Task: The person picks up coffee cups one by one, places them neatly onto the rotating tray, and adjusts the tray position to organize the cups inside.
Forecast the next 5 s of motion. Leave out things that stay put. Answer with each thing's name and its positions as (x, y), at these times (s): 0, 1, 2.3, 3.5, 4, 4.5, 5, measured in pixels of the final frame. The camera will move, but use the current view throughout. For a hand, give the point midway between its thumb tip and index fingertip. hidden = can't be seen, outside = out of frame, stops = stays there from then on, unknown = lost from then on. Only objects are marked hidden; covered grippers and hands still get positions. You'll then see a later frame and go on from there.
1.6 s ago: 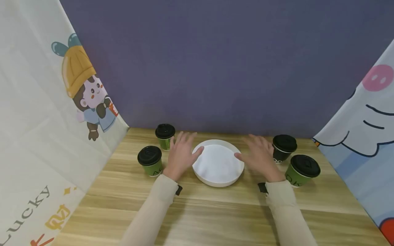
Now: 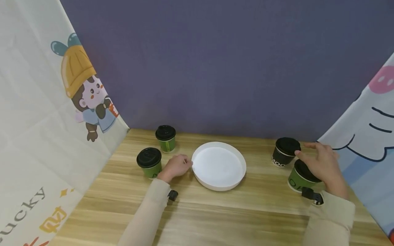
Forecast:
green coffee cup with black lid: (303, 176) (300, 179) (280, 166) (248, 151) (241, 152) (231, 153) (219, 156)
left hand: (192, 166) (191, 172) (192, 173) (194, 176) stops
right hand: (305, 148) (307, 164) (286, 155) (257, 141) (248, 143) (238, 146) (224, 151)

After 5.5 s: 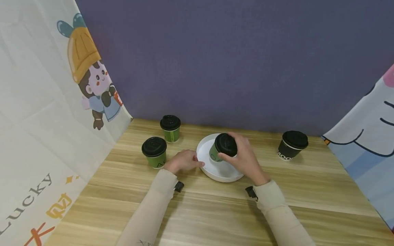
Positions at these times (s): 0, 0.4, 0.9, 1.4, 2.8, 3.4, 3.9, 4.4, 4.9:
green coffee cup with black lid: (222, 148) (219, 148) (217, 148) (215, 148) (212, 146) stops
right hand: (226, 144) (222, 146) (219, 148) (217, 147) (219, 143) (219, 144) (227, 139) (255, 132) (285, 130)

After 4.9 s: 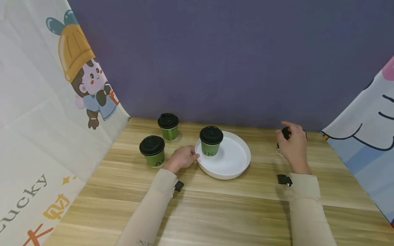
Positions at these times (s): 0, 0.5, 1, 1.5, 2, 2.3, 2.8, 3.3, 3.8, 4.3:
black coffee cup with black lid: (289, 141) (289, 146) (289, 146) (290, 147) (289, 141) (289, 142) (287, 149) (287, 146) (286, 141) (278, 139)
left hand: (198, 158) (195, 157) (203, 165) (203, 166) (205, 162) (204, 161) (197, 165) (196, 165) (197, 164) (199, 156)
right hand: (284, 126) (297, 135) (298, 139) (297, 141) (292, 138) (292, 140) (291, 147) (293, 143) (293, 138) (285, 136)

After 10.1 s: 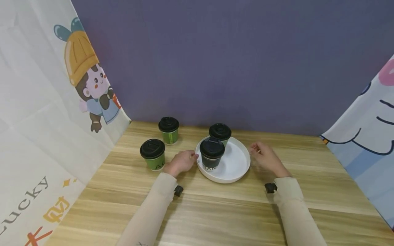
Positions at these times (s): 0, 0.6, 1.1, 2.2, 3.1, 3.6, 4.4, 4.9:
green coffee cup with black lid: (220, 136) (220, 136) (220, 136) (214, 143) (217, 143) (218, 143) (221, 144) (222, 144)
green coffee cup with black lid: (153, 154) (153, 154) (153, 154) (153, 154) (153, 157) (152, 157) (163, 153) (170, 151)
left hand: (199, 157) (200, 157) (197, 153) (161, 140) (161, 149) (161, 150) (167, 145) (171, 142)
right hand: (253, 149) (251, 156) (251, 157) (250, 162) stops

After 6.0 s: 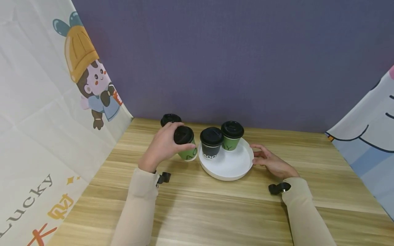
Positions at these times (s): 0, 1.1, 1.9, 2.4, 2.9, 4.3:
green coffee cup with black lid: (231, 136) (235, 137) (236, 139) (236, 139) stops
black coffee cup with black lid: (211, 143) (213, 139) (215, 137) (215, 135) stops
green coffee cup with black lid: (185, 143) (196, 144) (204, 145) (208, 148) (212, 150) (213, 152)
left hand: (190, 135) (202, 138) (210, 140) (216, 144) (218, 146) (219, 146)

